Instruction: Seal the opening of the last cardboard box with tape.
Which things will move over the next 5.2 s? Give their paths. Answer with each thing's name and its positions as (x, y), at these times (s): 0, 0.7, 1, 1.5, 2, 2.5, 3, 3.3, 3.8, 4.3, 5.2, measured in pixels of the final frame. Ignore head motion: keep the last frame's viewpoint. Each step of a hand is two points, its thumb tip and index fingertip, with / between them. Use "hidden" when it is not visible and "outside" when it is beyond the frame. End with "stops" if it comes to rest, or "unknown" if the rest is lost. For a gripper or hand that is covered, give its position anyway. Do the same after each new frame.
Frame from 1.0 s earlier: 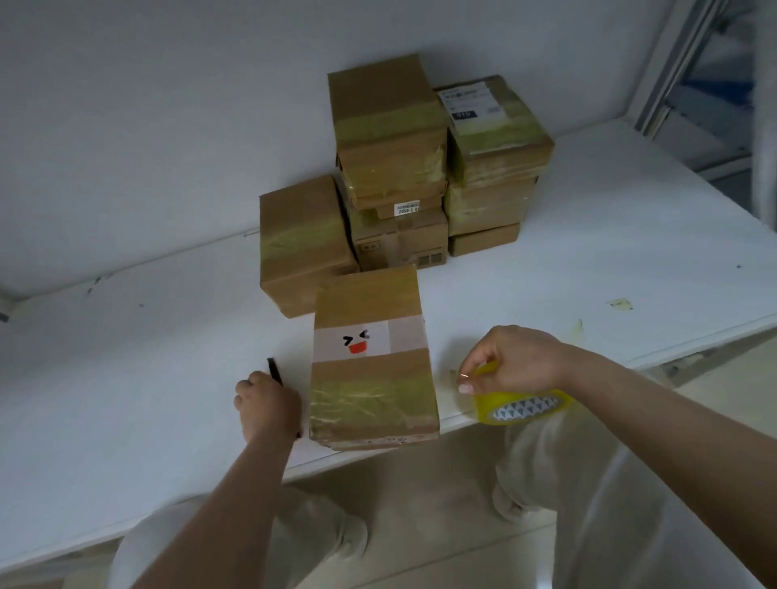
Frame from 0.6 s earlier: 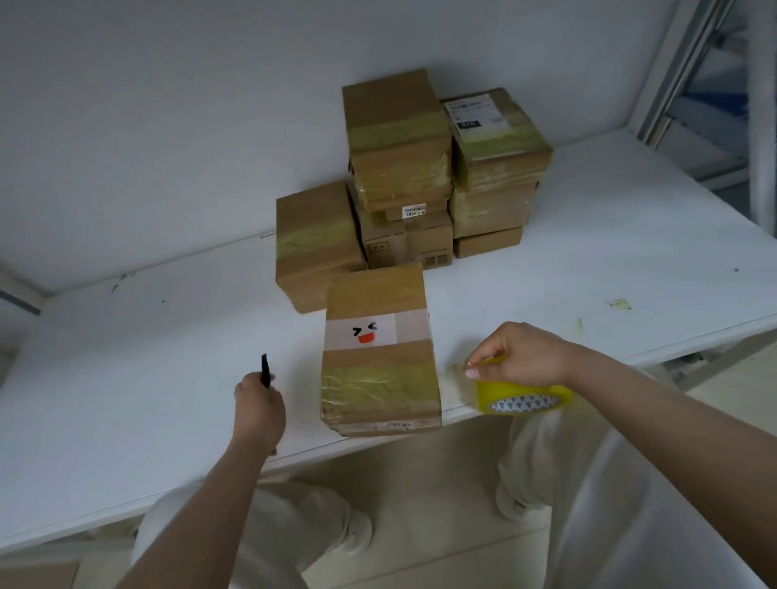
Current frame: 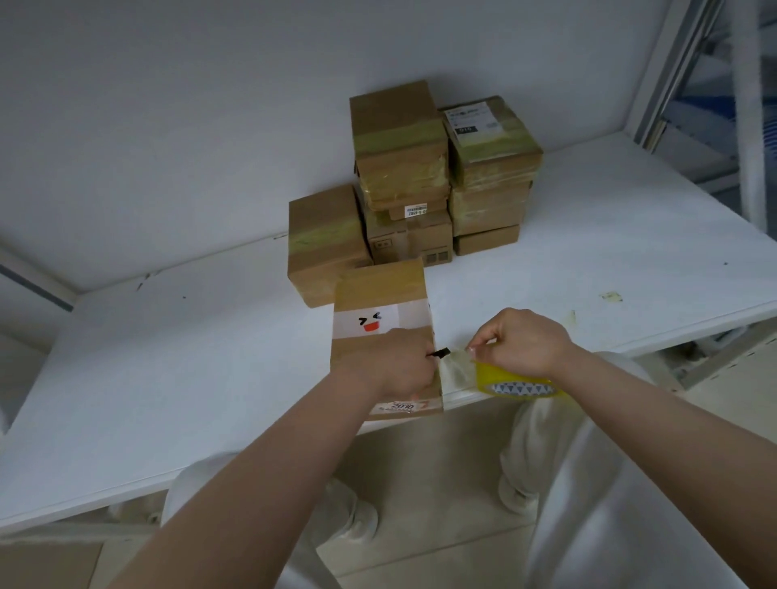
cardboard box with smiley sticker: (384, 334) (384, 334) (384, 334) (384, 334) (384, 334) (384, 334) (384, 334) (384, 334) (372, 344) (329, 312) (303, 186)
yellow tape roll: (518, 378) (548, 358) (537, 360) (552, 328) (589, 283) (572, 289) stops
black pen-shaped cutter: (427, 357) (426, 320) (423, 322) (480, 282) (474, 257) (463, 295) (456, 276) (456, 289) (449, 303) (449, 303) hidden
left hand: (431, 354)/(426, 375) (445, 339)/(418, 326) (443, 374)/(413, 326) (519, 280)/(503, 294) (502, 253)/(481, 262) (501, 288)/(451, 273) (473, 279)/(448, 265) (475, 300)/(448, 283) (336, 337)/(307, 325) (287, 340)/(293, 346) (295, 245)/(292, 222)
right hand: (469, 343)/(463, 347) (505, 303)/(502, 312) (494, 307)/(490, 313) (517, 278)/(510, 283) (552, 259)/(563, 266) (527, 266)/(542, 271) (528, 268)/(548, 255) (522, 261)/(538, 228) (406, 316)/(430, 316) (352, 332)/(373, 331) (326, 243)/(342, 230)

